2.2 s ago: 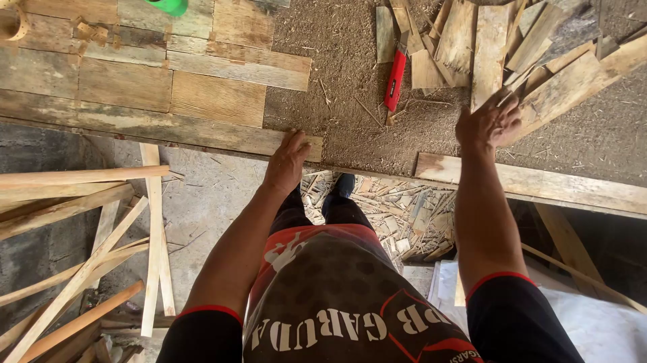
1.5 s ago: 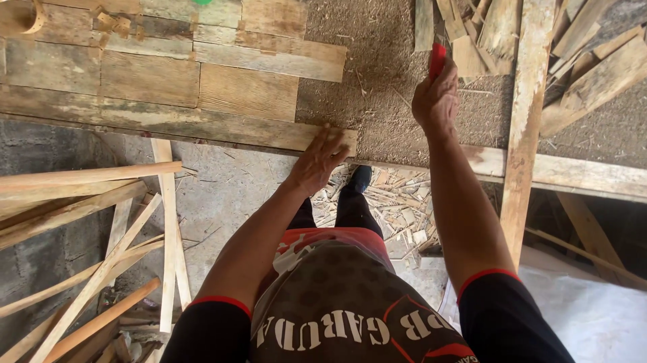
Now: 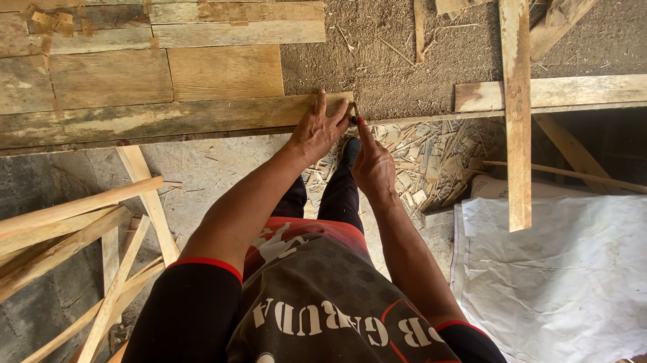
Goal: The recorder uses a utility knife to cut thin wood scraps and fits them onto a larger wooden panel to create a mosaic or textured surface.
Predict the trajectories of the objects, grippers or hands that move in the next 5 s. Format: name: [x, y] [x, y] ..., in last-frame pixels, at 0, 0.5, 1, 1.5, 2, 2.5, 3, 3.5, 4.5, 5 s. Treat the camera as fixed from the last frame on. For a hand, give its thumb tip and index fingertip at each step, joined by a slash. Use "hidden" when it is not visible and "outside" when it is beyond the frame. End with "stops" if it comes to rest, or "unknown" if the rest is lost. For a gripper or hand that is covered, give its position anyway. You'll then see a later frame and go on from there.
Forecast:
red utility knife: [360, 121] [358, 123] [362, 131] [359, 121] [358, 127] [359, 130] [362, 130] [370, 122] [363, 129] [371, 136]
left hand: [328, 131]/[352, 111] [327, 128]/[352, 110] [330, 130]/[350, 113] [327, 130]/[352, 118] [331, 134]/[351, 115] [334, 133]/[349, 116] [334, 131]/[345, 117] [321, 125]/[342, 105] [340, 127]/[347, 117] [341, 131]/[349, 96]
right hand: [365, 141]/[361, 119] [366, 144]/[361, 122] [372, 150]/[366, 132] [366, 139]/[363, 119] [368, 143]/[361, 126] [375, 142]/[358, 125] [374, 141]/[361, 128] [375, 140]/[375, 115] [371, 147]/[368, 123] [377, 153]/[379, 126]

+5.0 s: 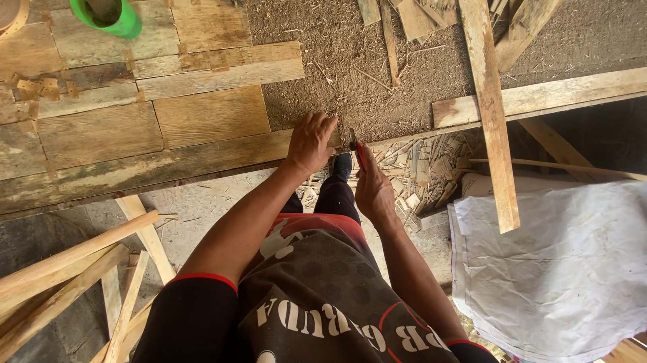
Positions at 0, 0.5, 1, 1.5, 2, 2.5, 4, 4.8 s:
red utility knife: [358, 151] [418, 87] [414, 56] [515, 34] outside outside [373, 118] [359, 132]
short grey-tan wood scrap: hidden hidden hidden outside outside outside [352, 123] [348, 123]
left hand: [329, 149]/[332, 116] [330, 146]/[336, 113] [330, 145]/[333, 115] [322, 132]/[331, 112] [326, 133]/[334, 108] [327, 140]/[332, 117] [330, 137]/[341, 112] [343, 129]/[340, 113]
right hand: [365, 168]/[365, 143] [406, 106]/[400, 95] [393, 75]/[397, 69] [480, 53]/[493, 40] [513, 9]/[524, 0] outside [360, 137]/[361, 127] [366, 151]/[367, 125]

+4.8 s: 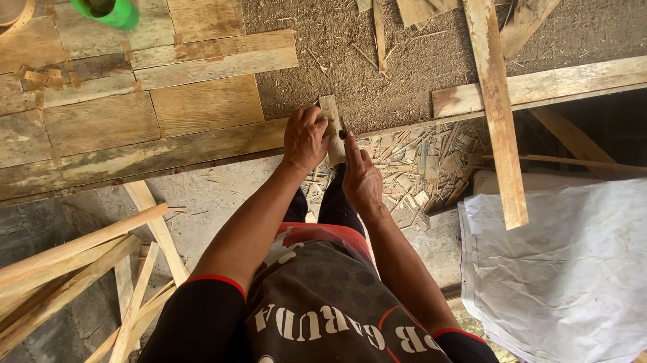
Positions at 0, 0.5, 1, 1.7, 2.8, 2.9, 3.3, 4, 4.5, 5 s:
red utility knife: [345, 137] [338, 140] [338, 140] [337, 143] [340, 137] [339, 138] [340, 140] [340, 150] [342, 151] [339, 136]
right hand: [352, 156]/[352, 130] [344, 159]/[346, 136] [345, 161]/[346, 137] [348, 171]/[343, 141] [348, 158]/[346, 135] [346, 159]/[346, 134] [345, 165]/[347, 139] [352, 178]/[345, 148] [350, 172]/[346, 151] [346, 155]/[345, 132]

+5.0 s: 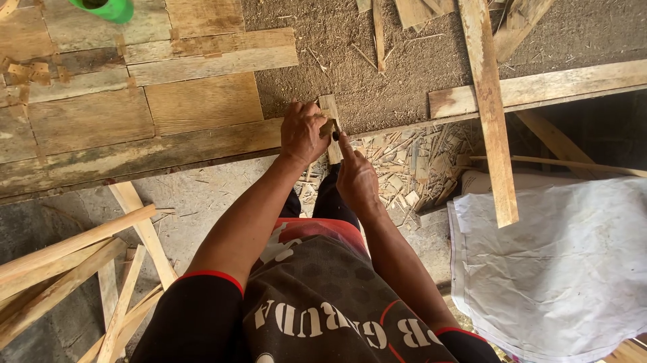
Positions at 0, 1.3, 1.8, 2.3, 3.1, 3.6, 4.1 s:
red utility knife: [338, 136] [341, 139] [340, 136] [338, 137] [343, 153] [339, 142] [340, 154]
left hand: [331, 125]/[324, 119] [323, 121]/[322, 116] [328, 124]/[326, 119] [330, 129]/[323, 118] [332, 138]/[326, 121] stops
right hand: [345, 155]/[344, 132] [350, 157]/[348, 136] [349, 154]/[347, 133] [349, 157]/[344, 134] [349, 180]/[353, 154] [347, 161]/[346, 139] [354, 180]/[347, 152]

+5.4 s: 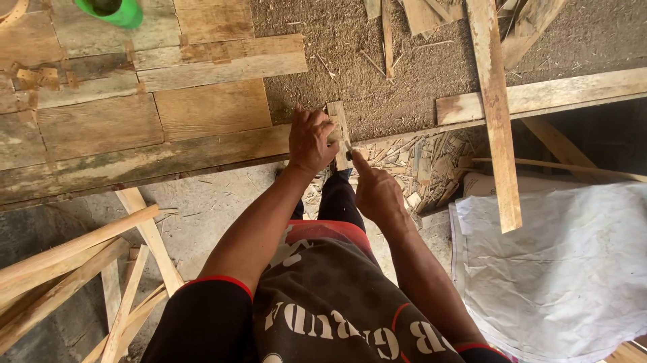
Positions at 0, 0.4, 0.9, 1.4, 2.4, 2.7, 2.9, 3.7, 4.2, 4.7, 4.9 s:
red utility knife: [351, 154] [347, 143] [348, 153] [346, 153] [349, 155] [355, 145] [347, 136] [348, 151] [351, 148] [347, 136] [345, 138]
left hand: [337, 141]/[332, 124] [338, 137]/[333, 121] [341, 143]/[332, 121] [340, 140]/[333, 120] [340, 138]/[333, 119] [331, 124]/[332, 120] [336, 133]/[333, 120] stops
right hand: [363, 177]/[354, 152] [357, 162]/[354, 140] [357, 179]/[351, 146] [355, 183]/[350, 156] [361, 184]/[354, 156] [363, 171]/[361, 146] [355, 159]/[353, 135] [359, 178]/[352, 149] [359, 173]/[356, 149] [355, 156]/[354, 134] [356, 158]/[352, 136]

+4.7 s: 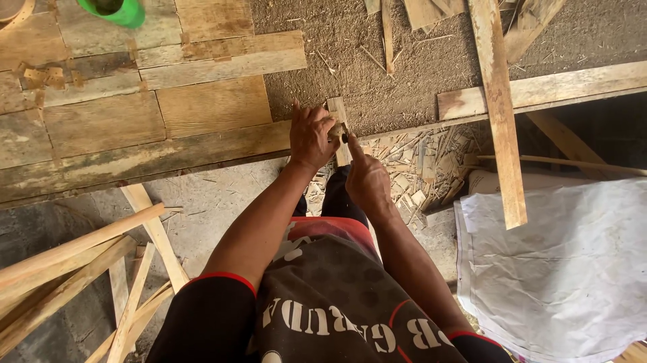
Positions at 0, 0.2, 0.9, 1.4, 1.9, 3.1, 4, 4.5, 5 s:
red utility knife: [347, 137] [345, 139] [348, 154] [347, 139] [345, 141] [345, 148] [375, 150] [400, 150] [429, 81]
short grey-tan wood scrap: [340, 130] [339, 130] [338, 132] [340, 132] [338, 132] [338, 133] [339, 134] [364, 136] [391, 64]
left hand: [337, 136]/[333, 118] [340, 133]/[332, 120] [338, 139]/[330, 121] [337, 137]/[331, 120] [338, 138]/[332, 120] [338, 138]/[330, 122] [337, 140]/[331, 122] [329, 145]/[330, 113] [332, 137]/[343, 133]
right hand: [356, 157]/[354, 136] [356, 159]/[352, 138] [359, 175]/[353, 151] [357, 156]/[354, 136] [353, 162]/[351, 141] [361, 175]/[350, 146] [356, 165]/[357, 159] [375, 163]/[377, 160] [402, 98]/[405, 92]

